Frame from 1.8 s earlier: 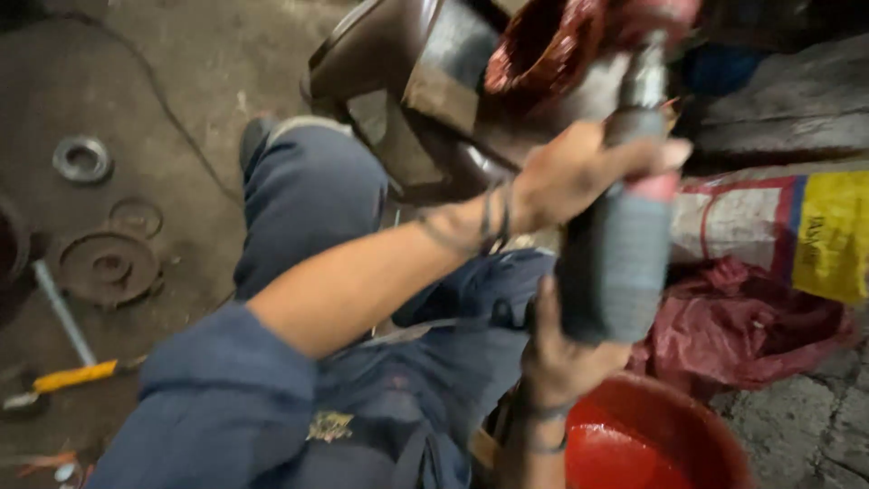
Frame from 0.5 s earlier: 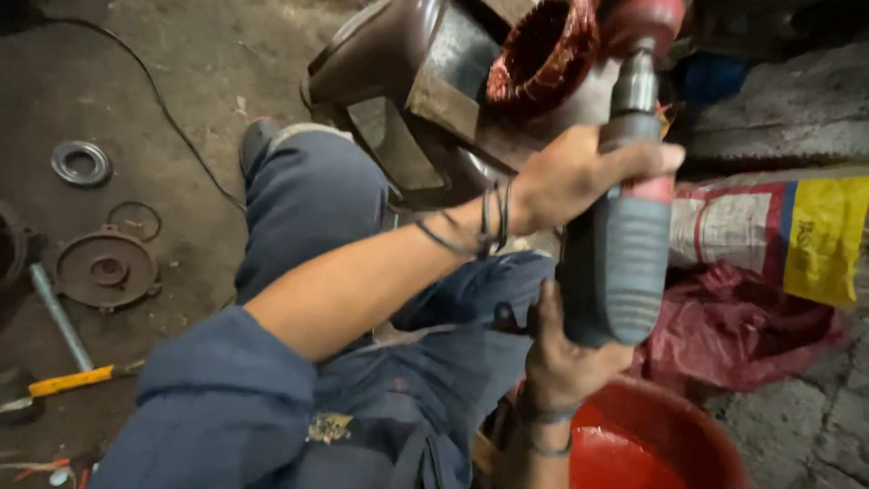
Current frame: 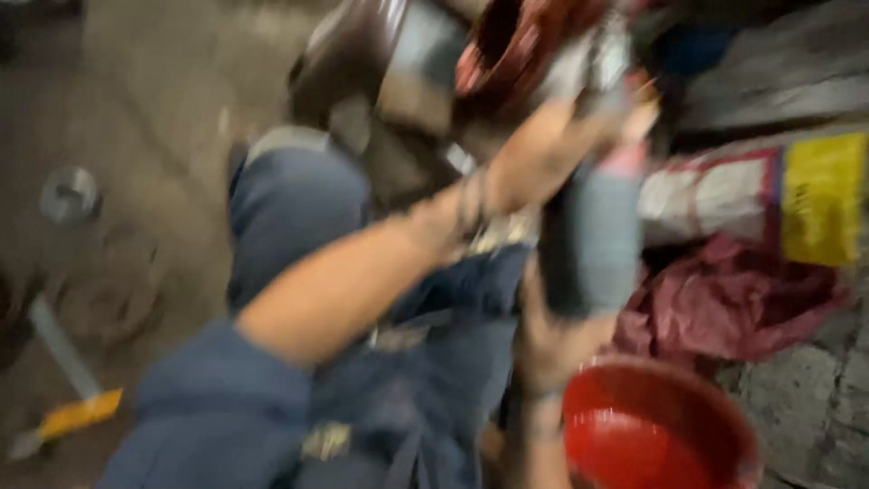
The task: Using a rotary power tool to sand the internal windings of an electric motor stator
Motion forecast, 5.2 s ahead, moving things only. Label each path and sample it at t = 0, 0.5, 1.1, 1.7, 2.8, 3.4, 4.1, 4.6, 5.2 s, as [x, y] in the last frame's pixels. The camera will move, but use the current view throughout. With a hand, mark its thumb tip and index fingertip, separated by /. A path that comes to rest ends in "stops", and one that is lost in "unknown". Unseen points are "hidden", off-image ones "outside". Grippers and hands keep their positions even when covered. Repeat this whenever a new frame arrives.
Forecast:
grey and red power drill with wire cup brush: [606, 160] [596, 210] [592, 199] [514, 249] [495, 115] [541, 145] [517, 115] [531, 145] [573, 214]
motor stator with red copper windings: [530, 46] [530, 46] [530, 46] [530, 46] [591, 62] [624, 50] [561, 62] [534, 55] [534, 55]
left hand: [628, 127]/[620, 152] [621, 183]/[606, 200] [620, 171]/[607, 187] [539, 234]/[537, 231] [490, 58]/[521, 71] [559, 90]/[569, 104] [512, 53]/[554, 70] [530, 88]/[566, 101] [625, 200]/[607, 197]
right hand: [529, 268]/[579, 252] [522, 304]/[564, 294] [521, 295]/[550, 286] [458, 325]/[525, 297] [657, 99]/[603, 81] [656, 163]/[636, 137] [640, 37]/[581, 83] [603, 174]/[617, 134] [486, 288]/[576, 297]

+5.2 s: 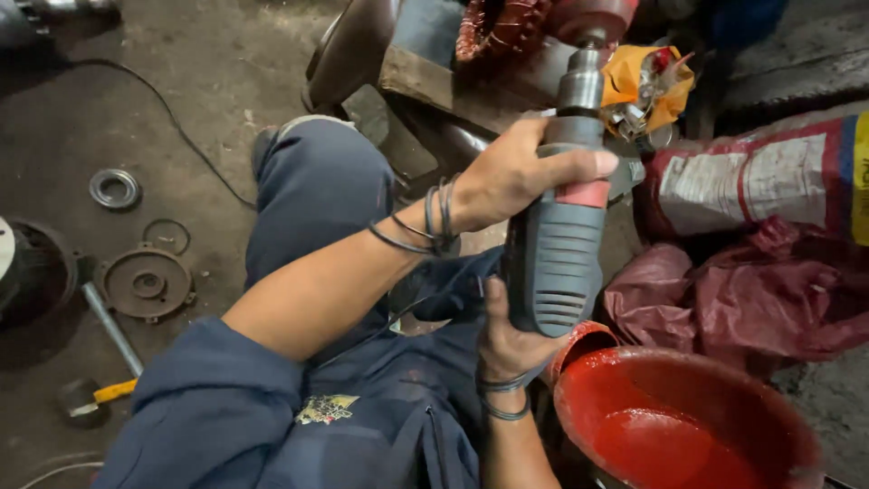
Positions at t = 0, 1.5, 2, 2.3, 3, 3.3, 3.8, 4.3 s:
grey and red power drill with wire cup brush: [573, 193] [577, 199] [559, 217] [572, 193] [572, 200] [551, 225] [575, 193] [540, 206]
left hand: [614, 172]/[601, 170] [591, 170]/[583, 174] [569, 189]/[563, 194] [591, 161]/[588, 162] [582, 159]/[582, 161] [564, 193]/[570, 199] [588, 155]/[602, 155] [548, 169]/[550, 179]
right hand: [490, 274]/[586, 283] [509, 287]/[564, 287] [492, 302]/[552, 311] [505, 280]/[542, 266] [501, 286]/[556, 274] [490, 310]/[558, 301] [506, 290]/[562, 275] [480, 302]/[534, 287]

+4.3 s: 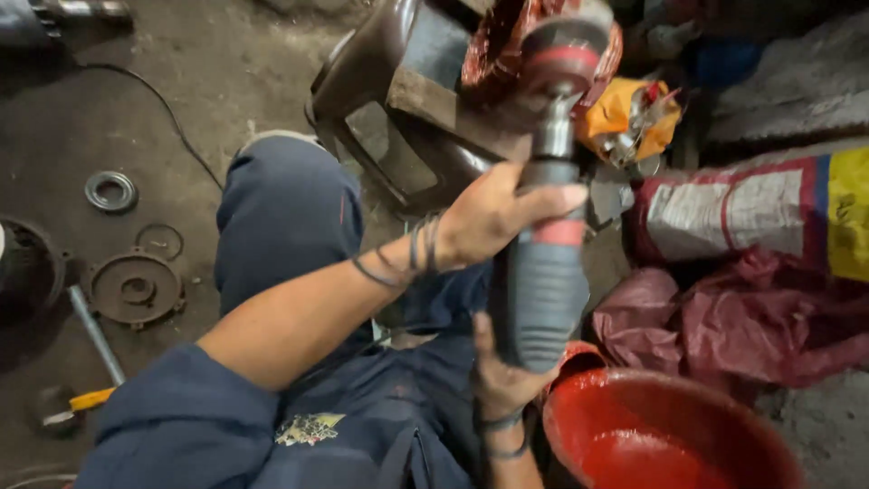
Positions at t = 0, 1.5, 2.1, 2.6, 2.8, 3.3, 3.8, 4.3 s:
grey and red power drill with wire cup brush: [551, 231] [566, 239] [549, 239] [543, 238] [539, 242] [536, 231] [530, 237] [546, 240]
left hand: [570, 199]/[567, 207] [594, 213]/[577, 221] [581, 214]/[570, 216] [588, 212]/[578, 208] [585, 223]/[571, 215] [597, 212]/[583, 210] [588, 225]/[566, 212] [605, 221]/[591, 219]
right hand: [481, 319]/[534, 308] [490, 315]/[537, 305] [472, 305]/[544, 289] [468, 293]/[555, 276] [463, 294]/[553, 277] [459, 296]/[543, 272] [457, 301]/[537, 277] [463, 297]/[548, 279]

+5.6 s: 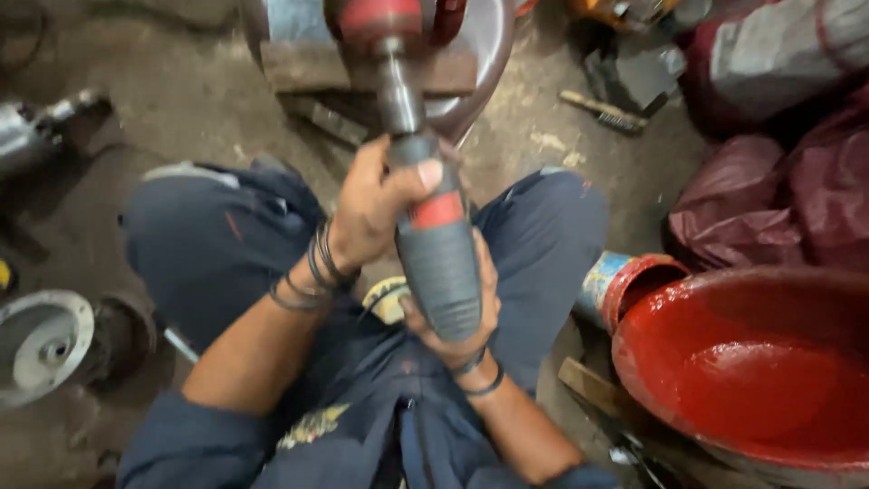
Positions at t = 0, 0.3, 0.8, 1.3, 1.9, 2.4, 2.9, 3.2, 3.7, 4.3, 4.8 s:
grey and red power drill with wire cup brush: [433, 212] [434, 224] [429, 218] [430, 216] [419, 215] [389, 224] [448, 214] [462, 197] [464, 207] [447, 132] [442, 146]
left hand: [457, 176]/[458, 161] [454, 193]/[461, 180] [446, 189]/[466, 168] [453, 186]/[467, 171] [429, 183]/[455, 164] [390, 187]/[426, 162] [477, 188]/[473, 171] [470, 167]/[474, 160] [463, 186]/[462, 180] [376, 95]/[413, 139] [347, 113]/[422, 146]
right hand: [399, 297]/[479, 239] [396, 309]/[473, 251] [395, 307]/[473, 246] [397, 308]/[473, 245] [388, 310]/[470, 245] [373, 312]/[454, 243] [407, 288]/[496, 242] [424, 271]/[506, 238] [436, 286]/[504, 254] [455, 253]/[520, 245] [450, 263]/[496, 245]

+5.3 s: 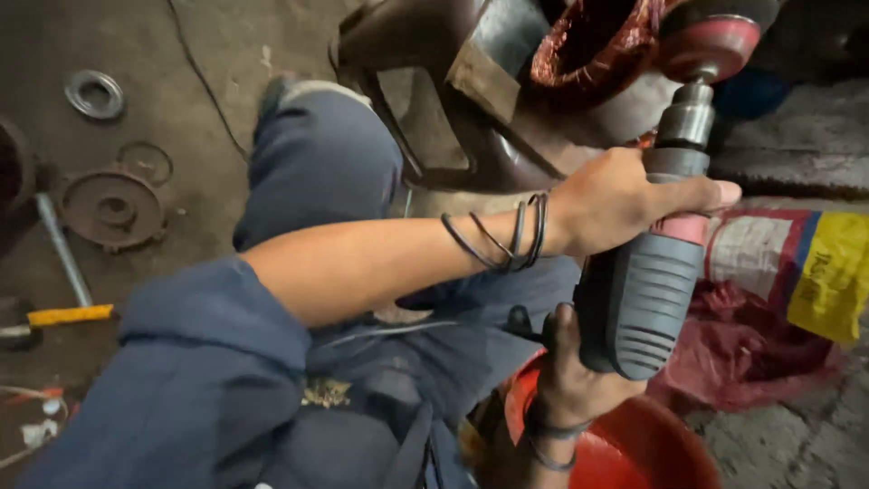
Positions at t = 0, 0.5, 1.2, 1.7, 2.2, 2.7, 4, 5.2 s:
grey and red power drill with wire cup brush: [671, 227] [671, 210] [677, 217] [674, 200] [671, 193] [676, 201] [592, 300] [594, 248]
left hand: [719, 198]/[675, 216] [722, 181]/[690, 202] [723, 185]/[693, 212] [724, 168]/[687, 201] [721, 158]/[690, 189] [730, 169]/[675, 195] [661, 312]/[632, 281] [650, 237]/[620, 236]
right hand: [569, 306]/[615, 301] [568, 296]/[596, 295] [577, 300]/[613, 303] [571, 291]/[628, 288] [572, 289]/[618, 283] [574, 287]/[625, 273] [478, 321]/[493, 305] [503, 300]/[593, 288]

